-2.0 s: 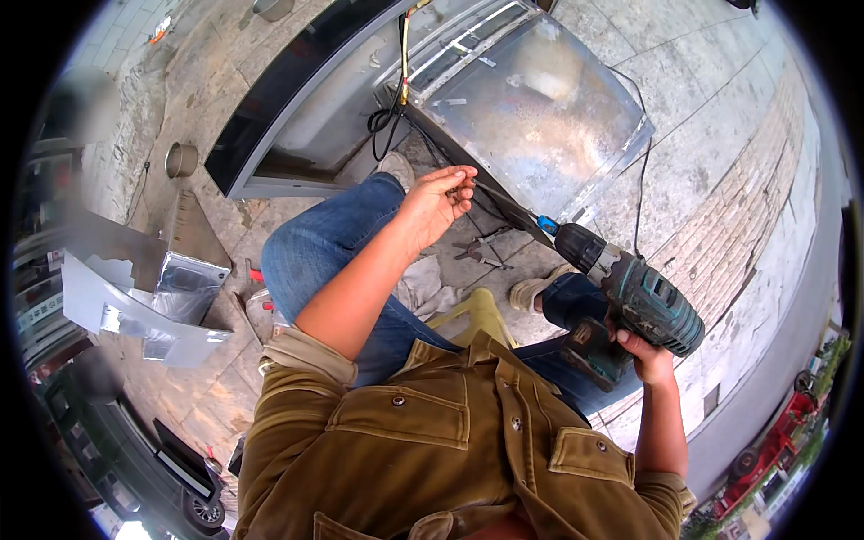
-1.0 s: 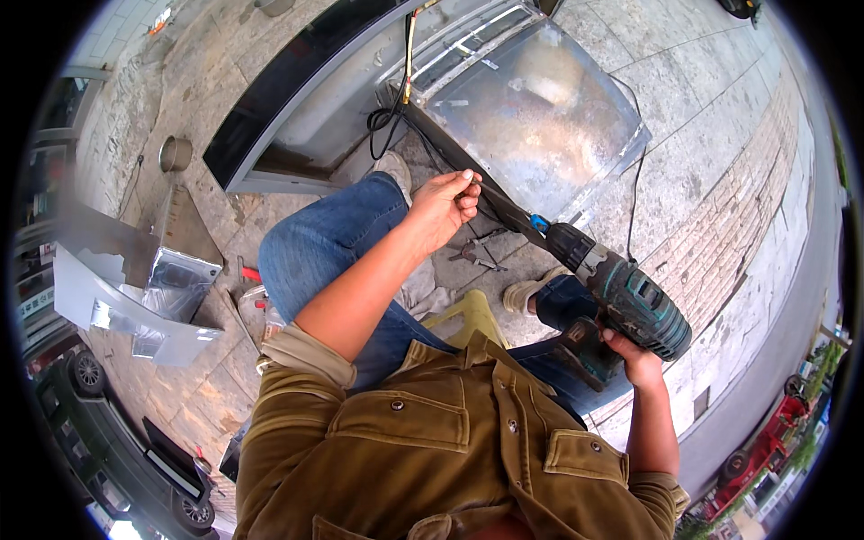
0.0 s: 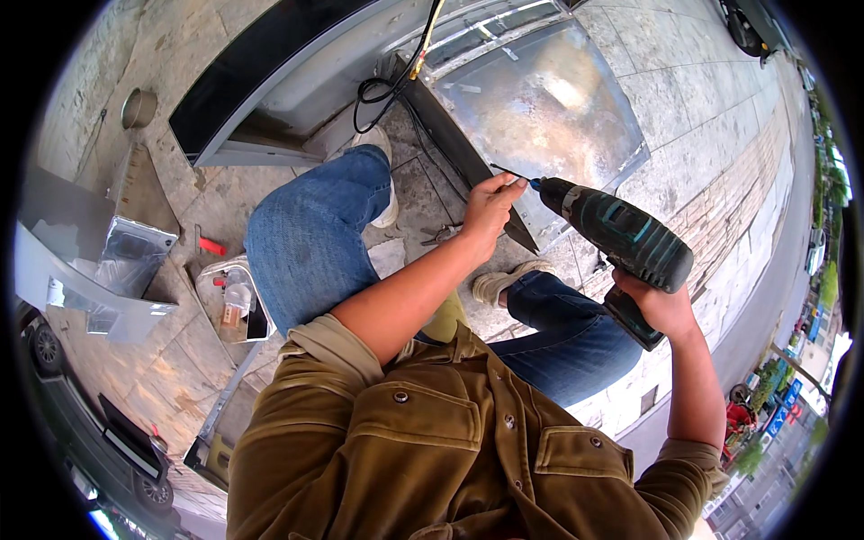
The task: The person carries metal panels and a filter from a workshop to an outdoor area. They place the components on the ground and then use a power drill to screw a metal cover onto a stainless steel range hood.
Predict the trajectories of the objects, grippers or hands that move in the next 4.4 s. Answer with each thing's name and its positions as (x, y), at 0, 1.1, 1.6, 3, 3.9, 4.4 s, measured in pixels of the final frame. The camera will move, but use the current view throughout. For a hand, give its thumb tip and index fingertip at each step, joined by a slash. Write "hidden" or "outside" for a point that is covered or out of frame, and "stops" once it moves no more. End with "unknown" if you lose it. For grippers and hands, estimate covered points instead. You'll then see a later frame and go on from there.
teal and black cordless drill: (626, 240) (607, 177) (610, 196) (626, 384) (642, 333) (653, 304)
left hand: (525, 183)/(523, 184) (475, 179)/(486, 177) (467, 172)/(471, 165) (554, 247)/(556, 251) (544, 244)/(551, 245) (541, 271)/(550, 265)
right hand: (619, 277)/(620, 255) (623, 218)/(617, 182) (621, 243)/(622, 212) (606, 404)/(613, 388) (632, 360)/(636, 338) (651, 336)/(653, 312)

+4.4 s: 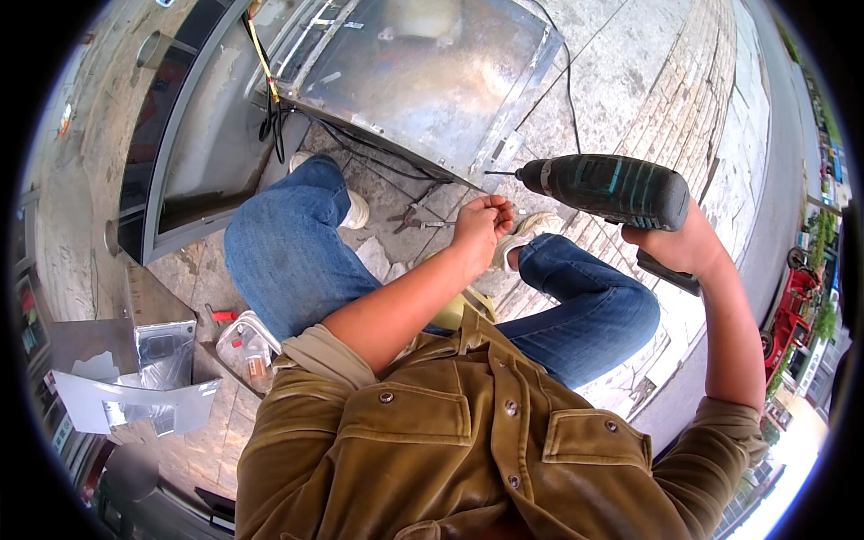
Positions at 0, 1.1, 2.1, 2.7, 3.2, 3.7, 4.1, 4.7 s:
teal and black cordless drill: (616, 193) (668, 298) (661, 235) (659, 182) (666, 119) (663, 104) (645, 83) (688, 183)
left hand: (496, 211)/(502, 201) (488, 164)/(495, 162) (527, 121)/(542, 127) (548, 113)/(550, 113) (541, 117)/(548, 120) (496, 108)/(508, 105) (491, 104)/(499, 97) (458, 90)/(471, 88)
right hand: (630, 234)/(622, 203) (652, 334)/(648, 310) (647, 270)/(645, 259) (652, 213)/(650, 204) (675, 155)/(670, 144) (674, 141)/(669, 134) (662, 119)/(651, 99) (674, 219)/(674, 205)

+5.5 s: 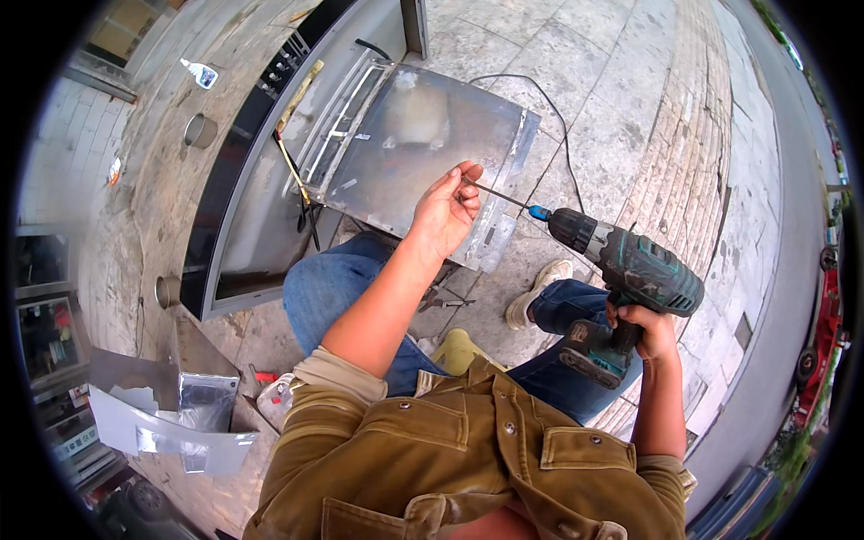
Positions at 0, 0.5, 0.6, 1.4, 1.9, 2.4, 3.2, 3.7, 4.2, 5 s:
teal and black cordless drill: (635, 273) (634, 277) (641, 268) (652, 161) (647, 143) (650, 137) (621, 87) (618, 94) (642, 205) (642, 214)
left hand: (456, 171)/(468, 166) (471, 163)/(485, 160) (470, 162)/(492, 163) (467, 187)/(484, 189) (466, 188)/(484, 189) (457, 187)/(474, 188) (460, 192)/(476, 190) (456, 195)/(463, 184) (442, 176)/(451, 166) (422, 169)/(434, 166)
right hand: (626, 314)/(614, 287) (618, 314)/(615, 298) (626, 305)/(621, 285) (649, 188)/(648, 185) (646, 169)/(646, 168) (650, 162)/(650, 160) (631, 116)/(632, 115) (625, 124)/(626, 121) (639, 247)/(627, 222) (643, 263)/(630, 234)

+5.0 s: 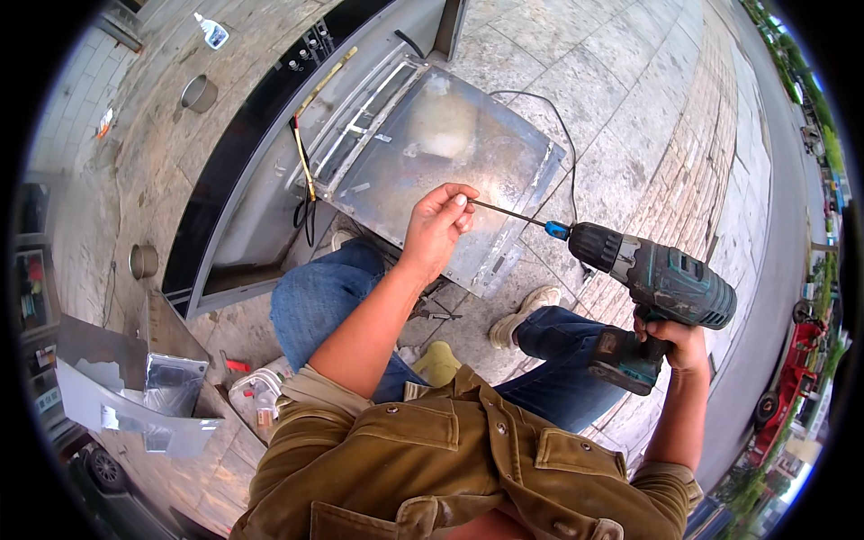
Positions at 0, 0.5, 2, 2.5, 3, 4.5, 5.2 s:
teal and black cordless drill: (661, 283) (639, 114) (586, 56) (554, 40) (599, 114) (624, 240) (519, 44)
left hand: (459, 195)/(472, 194) (450, 204)/(472, 203) (420, 211)/(431, 201) (415, 215)/(422, 202) (385, 197)/(394, 189) (393, 186)/(406, 179) (394, 197)/(413, 192)
right hand: (655, 329)/(646, 297) (642, 149)/(641, 146) (598, 78)/(603, 81) (577, 64)/(577, 62) (601, 147)/(599, 139) (630, 291)/(615, 253) (528, 74)/(530, 71)

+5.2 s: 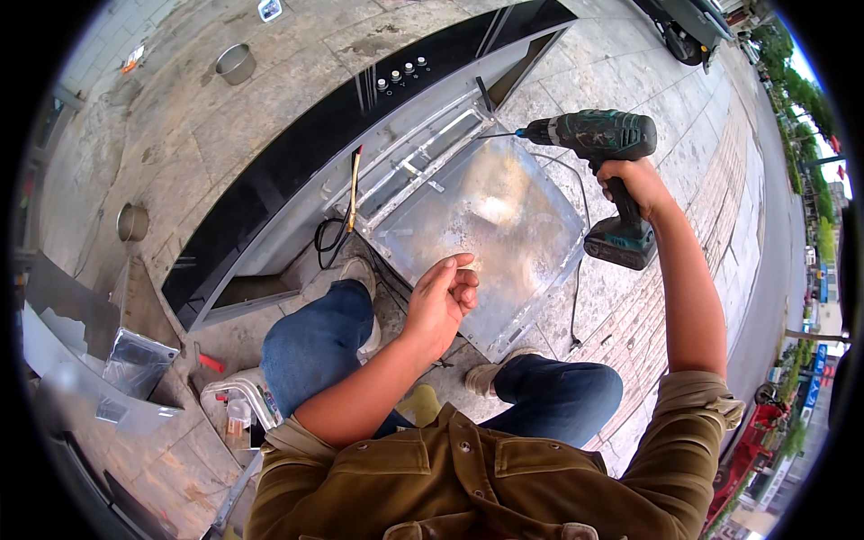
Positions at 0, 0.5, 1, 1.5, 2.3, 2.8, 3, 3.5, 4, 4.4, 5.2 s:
teal and black cordless drill: (603, 143) (589, 131) (606, 140) (641, 279) (644, 306) (622, 159) (603, 143) (591, 129) (582, 115) (553, 78) (540, 79)
left hand: (452, 262)/(469, 260) (439, 263)/(457, 259) (430, 253)/(448, 250) (424, 232)/(441, 241) (430, 237)/(450, 239) (434, 249)/(464, 249) (434, 251)/(462, 251) (436, 254)/(458, 252) (431, 255)/(455, 253) (430, 257)/(455, 253) (439, 283)/(434, 269)
right hand: (603, 175)/(604, 171) (591, 158)/(592, 157) (609, 173)/(606, 168) (647, 327)/(633, 295) (642, 352)/(635, 320) (621, 197)/(621, 194) (605, 175)/(605, 172) (591, 158)/(592, 154) (586, 143)/(587, 140) (565, 106)/(570, 105) (557, 105)/(562, 105)

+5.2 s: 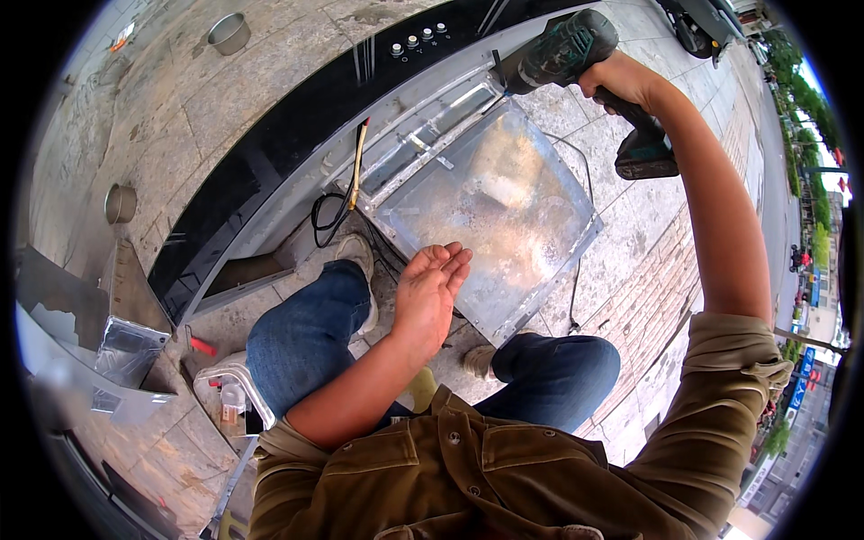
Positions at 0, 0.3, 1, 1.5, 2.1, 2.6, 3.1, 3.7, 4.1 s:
teal and black cordless drill: (570, 59) (601, 91) (655, 339) (656, 339) (658, 247) (585, 146) (572, 130) (538, 119) (526, 84)
left hand: (450, 269)/(446, 255) (435, 238)/(449, 240) (447, 225)/(454, 212) (452, 231)/(459, 225) (436, 232)/(454, 226) (445, 238)/(463, 233) stops
right hand: (586, 89)/(590, 89) (609, 126)/(611, 124) (645, 383)/(641, 343) (644, 386)/(639, 348) (651, 296)/(646, 277) (587, 188)/(586, 181) (581, 170)/(579, 161) (557, 154)/(555, 136) (546, 124)/(547, 119)

